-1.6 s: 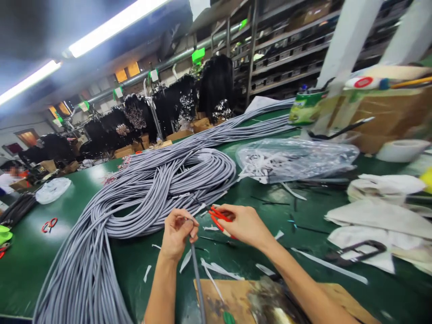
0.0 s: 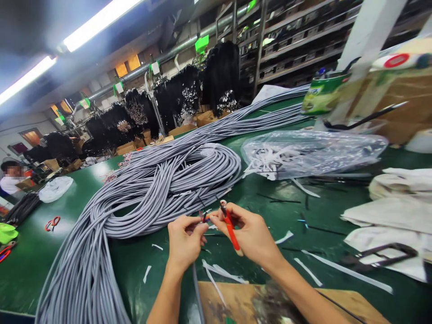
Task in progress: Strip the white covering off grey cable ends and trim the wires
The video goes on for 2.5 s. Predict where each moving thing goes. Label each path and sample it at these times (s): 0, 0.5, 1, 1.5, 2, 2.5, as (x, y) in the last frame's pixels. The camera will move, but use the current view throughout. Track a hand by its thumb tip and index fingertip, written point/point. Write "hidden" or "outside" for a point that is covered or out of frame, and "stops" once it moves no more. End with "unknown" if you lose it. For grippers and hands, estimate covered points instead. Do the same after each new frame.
red-handled wire cutters: (230, 228) (226, 231) (226, 230) (227, 230) (218, 232) (218, 237)
left hand: (209, 222)/(208, 221) (201, 213)/(199, 220) (205, 217)/(202, 223) (207, 218)/(201, 222) (203, 224)/(193, 221) (195, 222)/(194, 233)
right hand: (207, 216)/(222, 223) (208, 222)/(216, 227) (202, 220)/(215, 226) (203, 219)/(216, 225) (198, 227)/(211, 230) (203, 226)/(207, 228)

